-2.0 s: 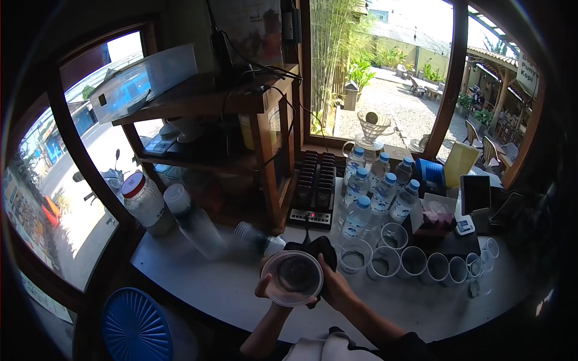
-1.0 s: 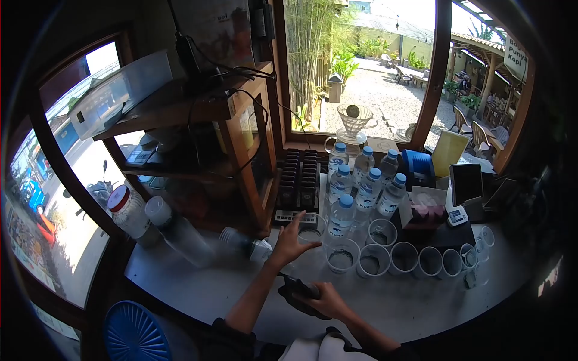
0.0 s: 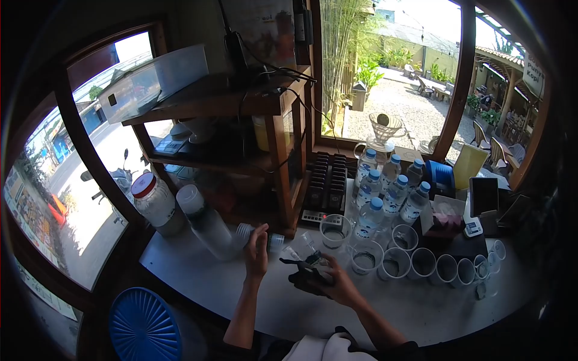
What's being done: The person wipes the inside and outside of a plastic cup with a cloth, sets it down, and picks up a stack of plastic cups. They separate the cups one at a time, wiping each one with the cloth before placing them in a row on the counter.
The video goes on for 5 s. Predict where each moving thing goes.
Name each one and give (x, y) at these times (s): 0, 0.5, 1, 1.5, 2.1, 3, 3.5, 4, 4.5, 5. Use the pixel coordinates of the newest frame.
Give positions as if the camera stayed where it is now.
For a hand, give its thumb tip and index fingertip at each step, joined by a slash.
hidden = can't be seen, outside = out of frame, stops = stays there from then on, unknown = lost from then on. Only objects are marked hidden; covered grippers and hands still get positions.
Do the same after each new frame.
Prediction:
dark cloth: (309, 278) (344, 252) (309, 279) (323, 251) (380, 240) (319, 264) (316, 269) (325, 259) (290, 288) (309, 253)
clear plastic cup: (305, 251) (283, 252) (285, 249) (301, 278) (287, 252) (299, 262) (287, 264) (283, 284) (285, 247) (310, 291)
left hand: (267, 234)/(267, 224) (257, 245)/(286, 229) (255, 248)/(285, 226) (326, 303)/(282, 251) (311, 275)/(268, 232) (265, 256)/(276, 233) (278, 288)/(293, 248) (316, 312)/(276, 255) (249, 234)/(295, 239) (291, 268)/(326, 285)
right hand: (310, 284)/(310, 273) (347, 253)/(347, 247) (306, 291)/(306, 264) (320, 274)/(312, 267) (365, 250)/(374, 232) (300, 298)/(322, 247) (304, 281)/(316, 251) (334, 254)/(323, 254) (299, 300)/(288, 287) (322, 248)/(308, 247)

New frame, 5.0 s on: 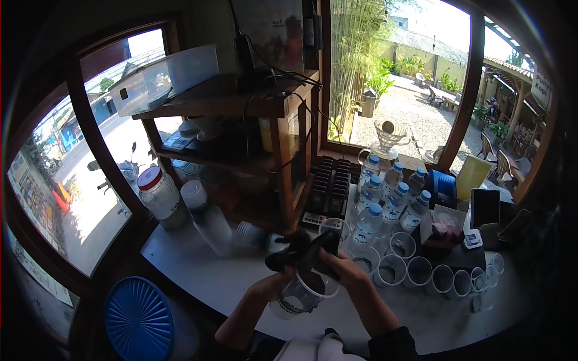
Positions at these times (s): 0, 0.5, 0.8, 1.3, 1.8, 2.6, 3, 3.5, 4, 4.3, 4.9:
dark cloth: (305, 253) (319, 259) (373, 245) (356, 249) (280, 275) (287, 288) (286, 290) (286, 286) (292, 299) (304, 302) (300, 295)
clear plastic cup: (303, 291) (285, 265) (306, 257) (331, 260) stops
clear plastic cup: hidden hidden hidden hidden hidden hidden hidden hidden (276, 264) (284, 265) (283, 229)
short stack of plastic cups: (256, 238) (256, 238) (256, 238) (256, 238) (260, 236) (265, 255) (266, 259) (263, 253) (254, 243) (256, 244) (209, 263)
left hand: (286, 267)/(320, 286) (277, 265)/(292, 258) (313, 278)/(304, 247) (337, 279)/(323, 248) (249, 241)/(248, 229) (262, 237)/(260, 232) (265, 239)/(264, 233) (258, 232)/(254, 225) (251, 224)/(251, 220) (259, 227)/(257, 225) (268, 229)/(288, 226)
right hand: (317, 249)/(304, 248) (323, 268)/(309, 270) (369, 258)/(371, 249) (369, 251)/(366, 245) (282, 271)/(281, 256) (277, 279)/(276, 273) (279, 283)/(275, 276) (278, 275)/(272, 268) (285, 293)/(278, 287) (297, 291)/(290, 284) (302, 285)/(285, 274)

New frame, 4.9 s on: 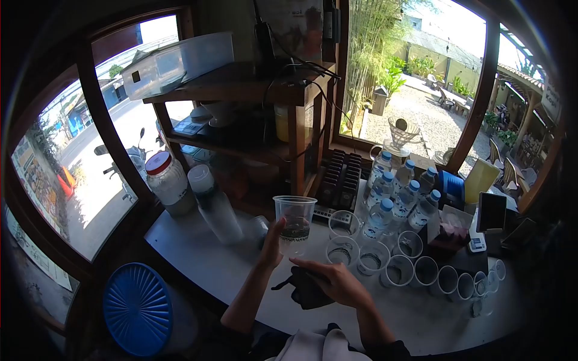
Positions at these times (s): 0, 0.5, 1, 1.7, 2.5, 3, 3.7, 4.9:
dark cloth: (309, 287) (302, 247) (324, 245) (314, 255) (313, 241) (342, 236) (332, 239) (358, 249)
clear plastic cup: (294, 219) (308, 221) (309, 236) (304, 241) (285, 240) (277, 252) (280, 254) (305, 232)
left hand: (280, 218)/(299, 217) (289, 237)/(315, 227) (289, 239)/(307, 227) (280, 247)/(301, 222) (296, 260)/(288, 218) (259, 273)/(289, 230) (269, 257)/(261, 217) (314, 245)/(290, 219)
right hand: (311, 277)/(295, 265) (291, 272)/(285, 253) (300, 265)/(333, 228) (306, 268)/(304, 249) (287, 266)/(302, 233) (344, 238)/(343, 227) (336, 226)/(333, 217) (363, 237)/(359, 236)

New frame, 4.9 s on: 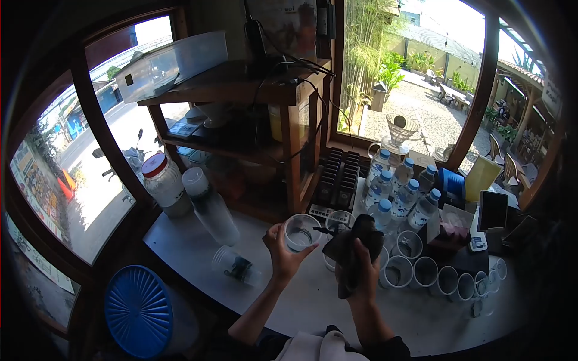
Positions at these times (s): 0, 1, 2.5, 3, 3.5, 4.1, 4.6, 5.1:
dark cloth: (354, 253) (268, 272) (315, 293) (331, 262) (341, 269) (322, 258) (302, 286) (322, 290)
clear plastic cup: (301, 234) (310, 222) stops
clear plastic cup: hidden hidden (281, 259) (279, 259) (278, 251) (300, 253) (279, 251) (299, 280)
short stack of plastic cups: (236, 266) (234, 266) (263, 225) stops
left hand: (311, 246)/(285, 221) (217, 256)/(214, 253) (261, 257)/(253, 237) (266, 249)/(282, 238) (255, 238)/(288, 233) (273, 255)/(293, 229) (250, 241)/(292, 238) (290, 251)/(315, 258)
right hand: (359, 241)/(355, 239) (258, 282)/(267, 267) (298, 287)/(307, 270) (334, 272)/(345, 243) (359, 270)/(342, 252) (288, 285)/(317, 230) (290, 293)/(285, 280) (312, 288)/(308, 273)

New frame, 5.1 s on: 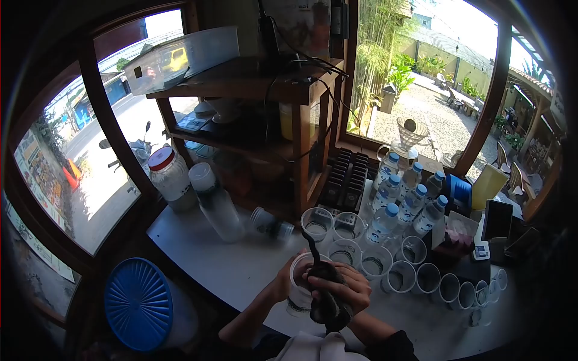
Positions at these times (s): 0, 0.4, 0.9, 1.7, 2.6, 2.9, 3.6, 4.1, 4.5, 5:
dark cloth: (327, 293) (320, 255) (297, 276) (349, 276) (290, 285) (286, 287) (291, 284) (317, 281) (321, 279) (375, 250)
clear plastic cup: (303, 282) (313, 287) (269, 250) (287, 260) (309, 245) stops
clear plastic cup: hidden hidden hidden hidden hidden hidden (264, 255) (286, 254) (293, 245) (296, 250)
short stack of plastic cups: (270, 226) (270, 226) (270, 226) (270, 226) (270, 226) (263, 238) (224, 236) (256, 235) (265, 232) (265, 232)
left hand: (295, 252)/(320, 260) (283, 248)/(317, 245) (231, 246)/(269, 232) (256, 256)/(286, 247) (254, 231)/(249, 221) (248, 241)/(250, 242) (204, 232)/(211, 230) (240, 235)/(245, 234) (250, 242)/(239, 230) (288, 256)/(295, 238)
right hand: (316, 291)/(314, 276) (319, 251)/(306, 238) (293, 291)/(290, 273) (340, 270)/(340, 266) (280, 290)/(280, 284) (276, 291)/(274, 278) (281, 284)/(290, 252) (303, 278)/(311, 253) (309, 274)/(319, 248) (397, 255)/(386, 228)

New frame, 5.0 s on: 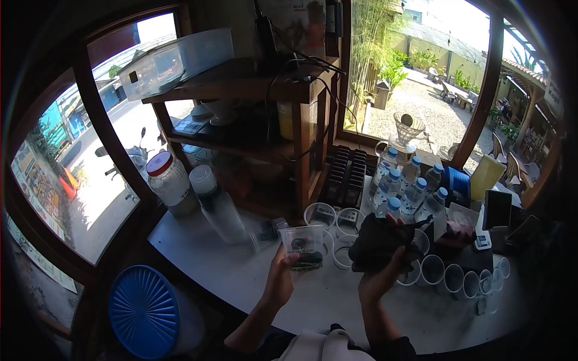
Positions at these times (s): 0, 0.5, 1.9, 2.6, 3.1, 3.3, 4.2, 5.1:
dark cloth: (381, 244) (323, 257) (328, 250) (336, 301) (361, 244) (338, 245) (350, 300) (395, 338)
clear plastic cup: (303, 248) (310, 264) (320, 292) (321, 272) (327, 295) (315, 295) (306, 260) (426, 309)
left hand: (295, 255)/(300, 237) (297, 247)/(320, 247) (334, 303)/(318, 262) (327, 285)/(329, 255) (313, 298)/(328, 258) (305, 266)/(334, 277) (314, 284)/(294, 230) (416, 329)/(429, 288)
right hand: (403, 247)/(390, 222) (314, 278)/(308, 256) (327, 251)/(317, 255) (328, 292)/(327, 276) (363, 239)/(348, 230) (333, 253)/(321, 242) (341, 311)/(338, 290) (389, 344)/(404, 324)

